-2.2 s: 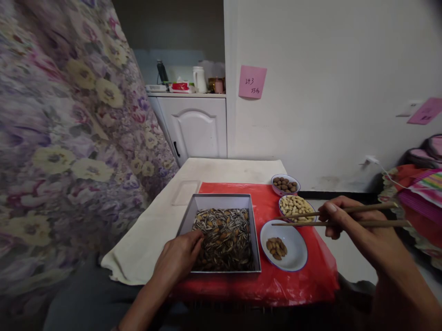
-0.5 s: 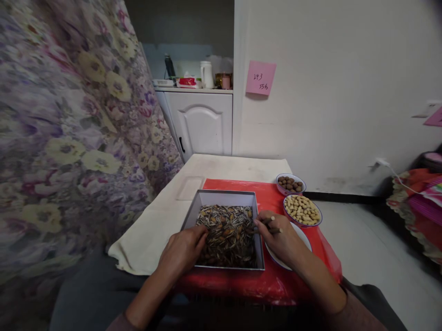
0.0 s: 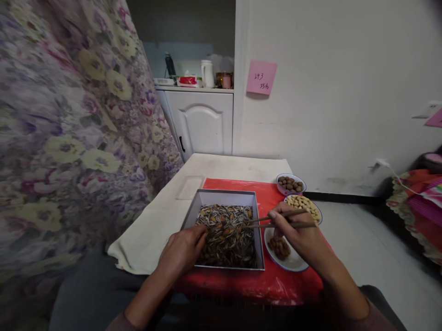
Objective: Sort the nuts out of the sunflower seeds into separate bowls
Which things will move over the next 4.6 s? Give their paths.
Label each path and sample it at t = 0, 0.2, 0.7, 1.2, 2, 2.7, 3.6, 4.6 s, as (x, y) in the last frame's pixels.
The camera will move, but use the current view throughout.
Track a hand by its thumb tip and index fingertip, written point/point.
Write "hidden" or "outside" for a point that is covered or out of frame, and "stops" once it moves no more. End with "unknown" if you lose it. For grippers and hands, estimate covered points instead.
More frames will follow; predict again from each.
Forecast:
pair of wooden chopsticks: (276, 221) (316, 215) (333, 214) (257, 221) stops
right hand: (272, 211)/(273, 225) (307, 205)/(305, 214) (324, 202)/(319, 207) (252, 217)/(249, 221) (256, 210)/(257, 224) (258, 212)/(255, 219) (255, 210)/(254, 222) (256, 212)/(253, 218)

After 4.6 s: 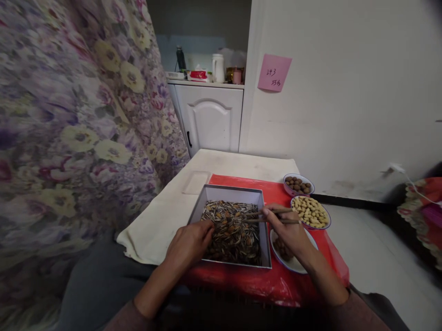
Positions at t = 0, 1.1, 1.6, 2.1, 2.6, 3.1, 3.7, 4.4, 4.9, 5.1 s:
pair of wooden chopsticks: (266, 216) (271, 221) (355, 217) (329, 219) (275, 227) (278, 228) (270, 228) (281, 225) (370, 221) (366, 216)
brown almond: hidden hidden hidden hidden hidden hidden hidden (250, 232) (300, 224) hidden
right hand: (265, 210)/(261, 216) (266, 213)/(271, 232) (351, 204)/(344, 210) (320, 209)/(315, 220) (266, 218)/(270, 238) (269, 218)/(279, 244) (263, 220)/(266, 242) (274, 216)/(278, 235) (354, 208)/(353, 222) (351, 203)/(345, 212)

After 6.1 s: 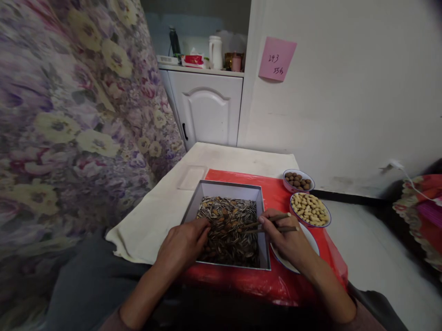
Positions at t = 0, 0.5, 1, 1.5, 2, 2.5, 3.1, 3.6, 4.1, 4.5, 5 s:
pair of wooden chopsticks: (264, 225) (299, 218) (374, 222) (276, 224) (276, 228) (271, 235) (276, 228) (259, 227) (258, 227) (276, 222) (260, 226)
brown almond: (238, 227) (250, 223) hidden hidden hidden hidden hidden hidden hidden hidden hidden
right hand: (261, 217)/(261, 233) (295, 208)/(293, 220) (364, 207)/(355, 216) (271, 217)/(268, 225) (272, 216)/(271, 228) (264, 225)/(267, 244) (270, 219)/(268, 232) (257, 221)/(253, 227) (256, 219)/(254, 228) (274, 212)/(272, 225) (257, 220)/(254, 228)

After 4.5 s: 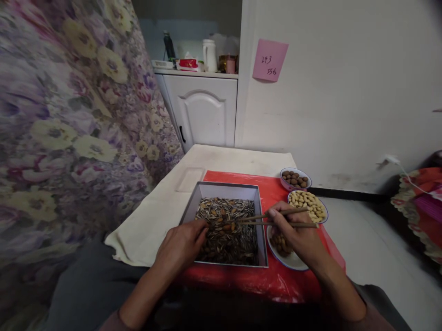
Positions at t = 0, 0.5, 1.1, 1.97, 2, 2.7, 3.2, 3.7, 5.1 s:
pair of wooden chopsticks: (272, 220) (257, 225) (332, 213) (279, 219) (273, 220) (253, 226) (310, 215) (350, 226) (266, 223)
brown almond: (233, 226) (234, 227) (262, 213) hidden hidden hidden hidden hidden hidden
brown almond: hidden hidden hidden hidden hidden (229, 226) (251, 214) hidden hidden
left hand: (205, 228)/(205, 234) (206, 228)/(206, 233) (206, 227)/(204, 235) (202, 229)/(206, 230) (201, 230)/(206, 230) (202, 230)/(208, 228) (202, 229)/(207, 229) (203, 229)/(208, 229) (198, 229)/(208, 223)
right hand: (270, 210)/(268, 222) (253, 219)/(251, 227) (327, 202)/(321, 211) (279, 210)/(272, 217) (273, 212)/(266, 219) (250, 220)/(248, 227) (310, 204)/(303, 209) (348, 213)/(343, 226) (262, 217)/(257, 220)

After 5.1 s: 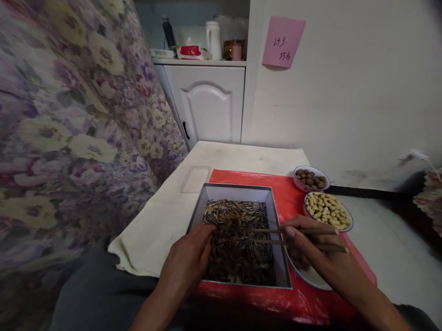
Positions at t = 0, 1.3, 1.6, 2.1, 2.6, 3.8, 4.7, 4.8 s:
pair of wooden chopsticks: (290, 238) (271, 258) (264, 255) (268, 260) (384, 305) (256, 227) (252, 223) (254, 224)
brown almond: hidden (229, 238) (229, 238) (232, 236) (293, 231) hidden hidden hidden
left hand: (208, 239)/(217, 231) (210, 213)/(220, 213) (216, 208)/(225, 209) (200, 222)/(210, 218) (200, 220)/(211, 215) (200, 222)/(210, 219) stops
right hand: (286, 231)/(278, 233) (272, 250)/(267, 249) (267, 246)/(262, 246) (272, 252)/(268, 259) (421, 315)/(397, 298) (255, 219)/(253, 227) stops

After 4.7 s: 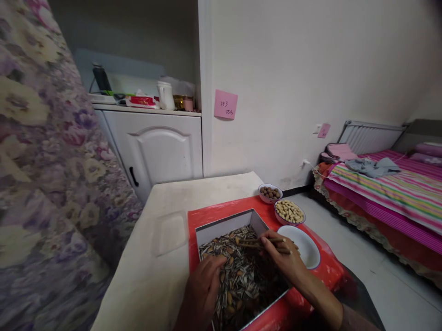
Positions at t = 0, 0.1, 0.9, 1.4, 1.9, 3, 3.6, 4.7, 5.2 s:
pair of wooden chopsticks: (264, 244) (266, 244) (284, 241) (356, 244) (280, 248) (263, 250) (326, 236) (264, 256) (270, 253)
brown almond: hidden hidden hidden hidden hidden (234, 252) (270, 225) hidden hidden
right hand: (261, 237)/(261, 246) (264, 237)/(262, 245) (289, 233)/(284, 238) (360, 234)/(351, 235) (282, 240)/(276, 244) (263, 241)/(261, 252) (332, 228)/(323, 228) (266, 247)/(262, 255) (272, 242)/(268, 251)

